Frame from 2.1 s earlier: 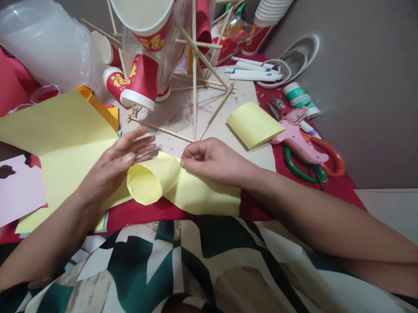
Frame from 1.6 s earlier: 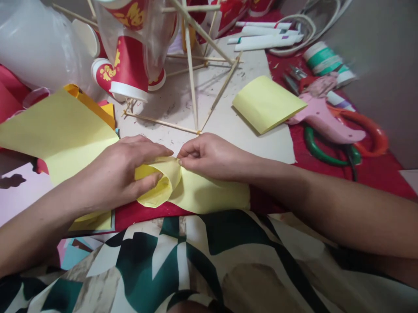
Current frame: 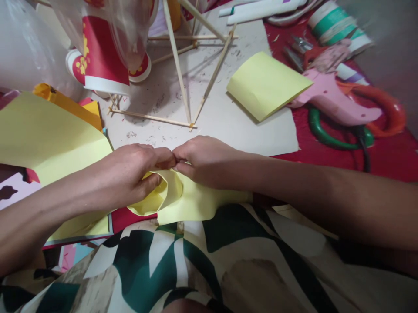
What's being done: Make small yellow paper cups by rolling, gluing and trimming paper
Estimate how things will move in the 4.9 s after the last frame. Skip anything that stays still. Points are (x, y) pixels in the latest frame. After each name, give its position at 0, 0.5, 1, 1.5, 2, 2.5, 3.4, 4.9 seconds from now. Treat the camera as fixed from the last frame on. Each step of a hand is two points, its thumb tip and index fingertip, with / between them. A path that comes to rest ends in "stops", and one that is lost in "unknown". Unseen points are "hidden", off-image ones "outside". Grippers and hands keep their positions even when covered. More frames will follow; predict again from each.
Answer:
yellow paper cup: (157, 191) (161, 166) (161, 169) (160, 200) (164, 207) (168, 203) (169, 200) hidden
flat yellow paper piece: (202, 199) (210, 187) (201, 188) (187, 187) (154, 202) (161, 204) (157, 201) hidden
left hand: (156, 178)/(177, 171) (114, 110)/(132, 120) (145, 161)/(144, 168) (150, 172)/(153, 183) (148, 186)/(155, 195) (150, 181)/(167, 186) (147, 185)/(163, 186) unknown
right hand: (177, 166)/(180, 174) (171, 148)/(171, 155) (166, 151)/(170, 153) (168, 213)/(129, 198) (157, 197)/(153, 187) (159, 193)/(154, 186) (166, 189)/(156, 184) (377, 21)/(367, 15)

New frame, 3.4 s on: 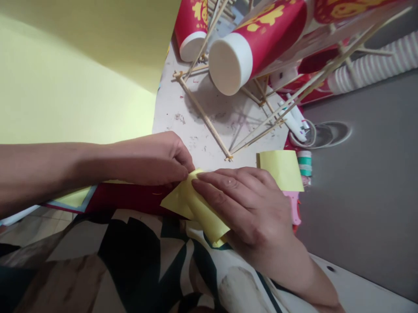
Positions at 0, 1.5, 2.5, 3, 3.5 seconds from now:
yellow paper cup: (207, 211) hidden (206, 152) (207, 145) (204, 139)
flat yellow paper piece: (181, 201) hidden (222, 190) (222, 185) (221, 183)
pink hot glue gun: (294, 205) (294, 205) (303, 190) outside (398, 211)
right hand: (213, 200)/(194, 185) (375, 188)/(362, 178) (289, 196)/(293, 189) (406, 238)/outside (342, 208)/(309, 202)

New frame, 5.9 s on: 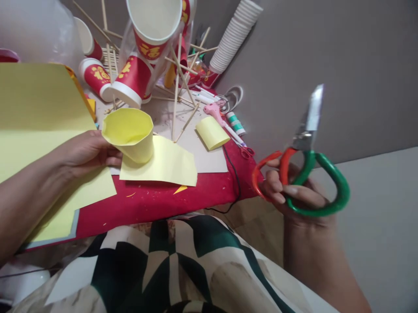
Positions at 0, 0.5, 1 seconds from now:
yellow paper cup: (130, 135) (119, 108) outside
flat yellow paper piece: (163, 163) (149, 151) (78, 81)
scissors with orange and green handles: (304, 158) (245, 184) (184, 212)
left hand: (130, 149)/(130, 142) (116, 127)/(120, 123) outside

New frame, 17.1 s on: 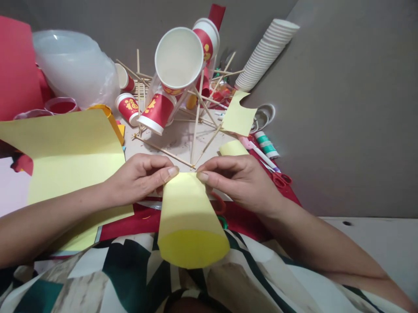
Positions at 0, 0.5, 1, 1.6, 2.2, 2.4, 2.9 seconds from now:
yellow paper cup: (190, 219) (194, 229) (195, 196) (189, 199) (184, 194) (185, 194) (194, 179)
left hand: (182, 171)/(173, 189) (166, 160)/(170, 177) (184, 173)/(176, 184) (182, 179)/(175, 188) (170, 155)/(193, 172) (171, 156)/(191, 170) (178, 167)/(189, 168)
right hand: (196, 179)/(198, 183) (194, 183)/(197, 189) (194, 169)/(194, 178) (195, 196)/(179, 180) (199, 186)/(175, 182) (197, 186)/(175, 184) (198, 173)/(210, 183)

